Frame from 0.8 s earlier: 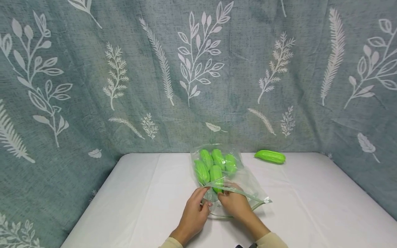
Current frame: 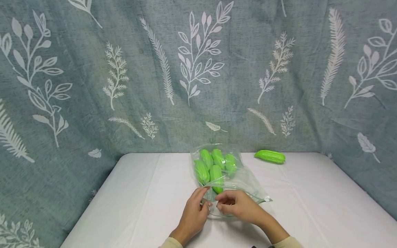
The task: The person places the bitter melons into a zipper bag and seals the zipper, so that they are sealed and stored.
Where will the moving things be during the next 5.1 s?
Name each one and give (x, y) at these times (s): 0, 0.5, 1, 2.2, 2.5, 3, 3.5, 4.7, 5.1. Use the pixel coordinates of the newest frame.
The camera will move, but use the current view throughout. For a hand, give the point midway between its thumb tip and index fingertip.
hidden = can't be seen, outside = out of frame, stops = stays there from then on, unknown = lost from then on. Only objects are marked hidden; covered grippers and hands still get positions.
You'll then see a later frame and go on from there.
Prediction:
right hand: (220, 200) (229, 186) (254, 170) (270, 168) (279, 164) (283, 162) (287, 159) (279, 153) (278, 155)

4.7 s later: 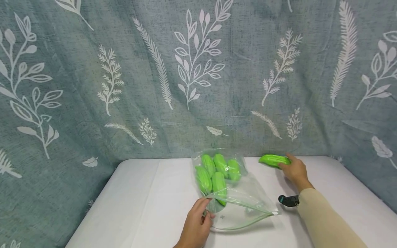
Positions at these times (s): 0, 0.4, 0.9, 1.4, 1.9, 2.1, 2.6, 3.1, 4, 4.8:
green bitter melon: (275, 161) (275, 162) (280, 162) (284, 167) (282, 173) (281, 178) (279, 179) (278, 183) (256, 197) (237, 220)
right hand: (285, 157) (284, 160) (290, 163) (292, 169) (290, 175) (290, 178) (287, 178) (283, 183) (264, 196) (247, 215)

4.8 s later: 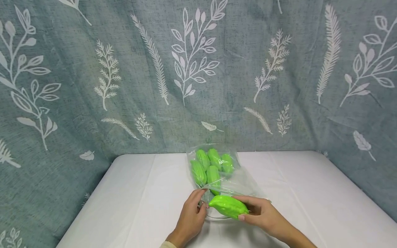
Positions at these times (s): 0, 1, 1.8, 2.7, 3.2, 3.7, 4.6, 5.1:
green bitter melon: (229, 207) (226, 209) (230, 199) (229, 195) (228, 188) (228, 188) (226, 182) (225, 178)
right hand: (239, 203) (235, 206) (240, 200) (235, 192) (235, 193) (233, 192) (231, 186) (230, 179)

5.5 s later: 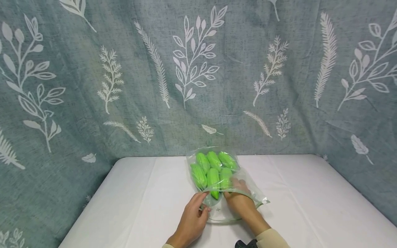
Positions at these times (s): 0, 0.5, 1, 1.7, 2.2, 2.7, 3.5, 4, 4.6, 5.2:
left hand: (214, 197) (213, 197) (211, 196) (208, 194) (208, 194) (208, 194) (206, 194) (208, 198) (210, 193) (231, 196)
right hand: (231, 182) (228, 191) (229, 206) (245, 205) (264, 200) (264, 201) stops

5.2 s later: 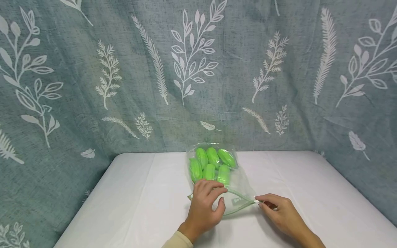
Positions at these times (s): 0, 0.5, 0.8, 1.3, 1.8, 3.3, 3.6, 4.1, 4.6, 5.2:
left hand: (229, 191) (247, 196) (250, 198) (256, 198) (255, 197) (237, 200) (234, 200) (233, 200) (221, 201) (210, 200)

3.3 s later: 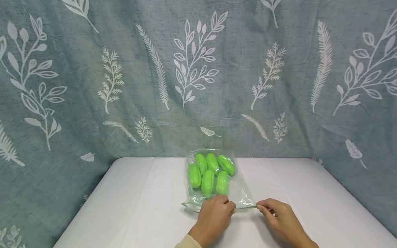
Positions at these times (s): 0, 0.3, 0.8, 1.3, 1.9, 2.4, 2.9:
left hand: (236, 206) (233, 206) (232, 206) (220, 207) (209, 205) (201, 205) (193, 204)
right hand: (259, 203) (259, 203) (252, 207) (253, 208) (254, 208) stops

